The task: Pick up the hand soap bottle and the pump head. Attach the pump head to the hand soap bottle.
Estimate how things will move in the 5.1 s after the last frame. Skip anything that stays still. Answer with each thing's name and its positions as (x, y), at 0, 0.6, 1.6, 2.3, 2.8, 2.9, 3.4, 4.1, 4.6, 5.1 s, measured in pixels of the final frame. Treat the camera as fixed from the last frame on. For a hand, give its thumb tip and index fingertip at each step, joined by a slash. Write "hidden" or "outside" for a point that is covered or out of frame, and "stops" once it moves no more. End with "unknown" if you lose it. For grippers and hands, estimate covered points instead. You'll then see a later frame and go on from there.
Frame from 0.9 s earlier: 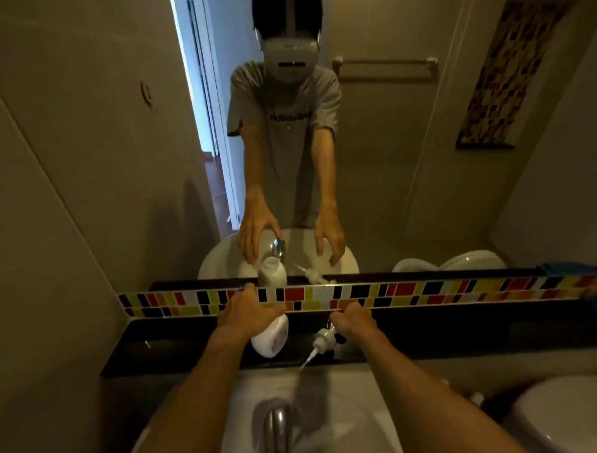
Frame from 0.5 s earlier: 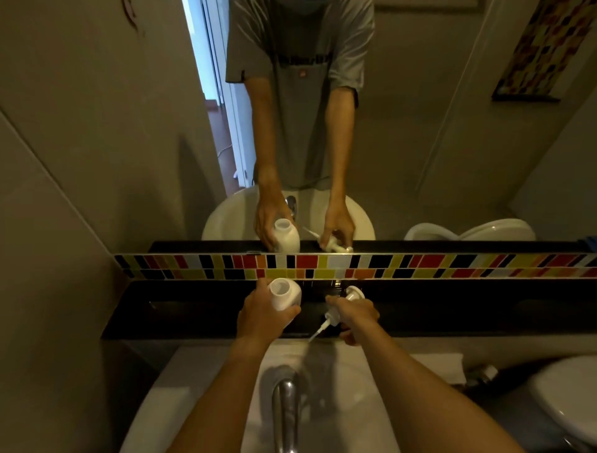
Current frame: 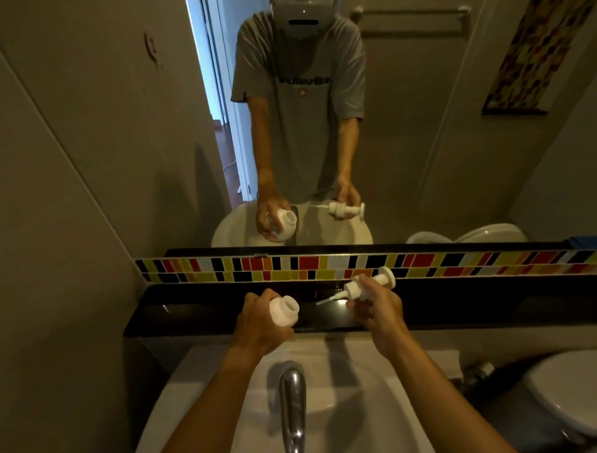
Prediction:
white hand soap bottle: (280, 316) (312, 318) (315, 310) (315, 304) (313, 303) (313, 300) (319, 305) (327, 313) stops
white pump head: (360, 288) (340, 288) (338, 265) (346, 271) (342, 268) (337, 263) (346, 266) (352, 264) (345, 254) (346, 252)
left hand: (296, 330)/(280, 301) (338, 336)/(319, 297) (338, 310)/(315, 281) (338, 316)/(313, 277) (340, 316)/(311, 277) (339, 310)/(309, 275) (351, 318)/(319, 277) (335, 294)/(322, 286) (344, 302)/(325, 283) (341, 297)/(331, 284)
right hand: (359, 280)/(354, 284) (327, 291)/(336, 277) (322, 272)/(323, 270) (320, 279)/(328, 272) (316, 269)/(322, 268) (327, 265)/(324, 268) (320, 272)/(325, 267) (329, 267)/(331, 269) (330, 268)/(323, 267) (363, 237)/(332, 241)

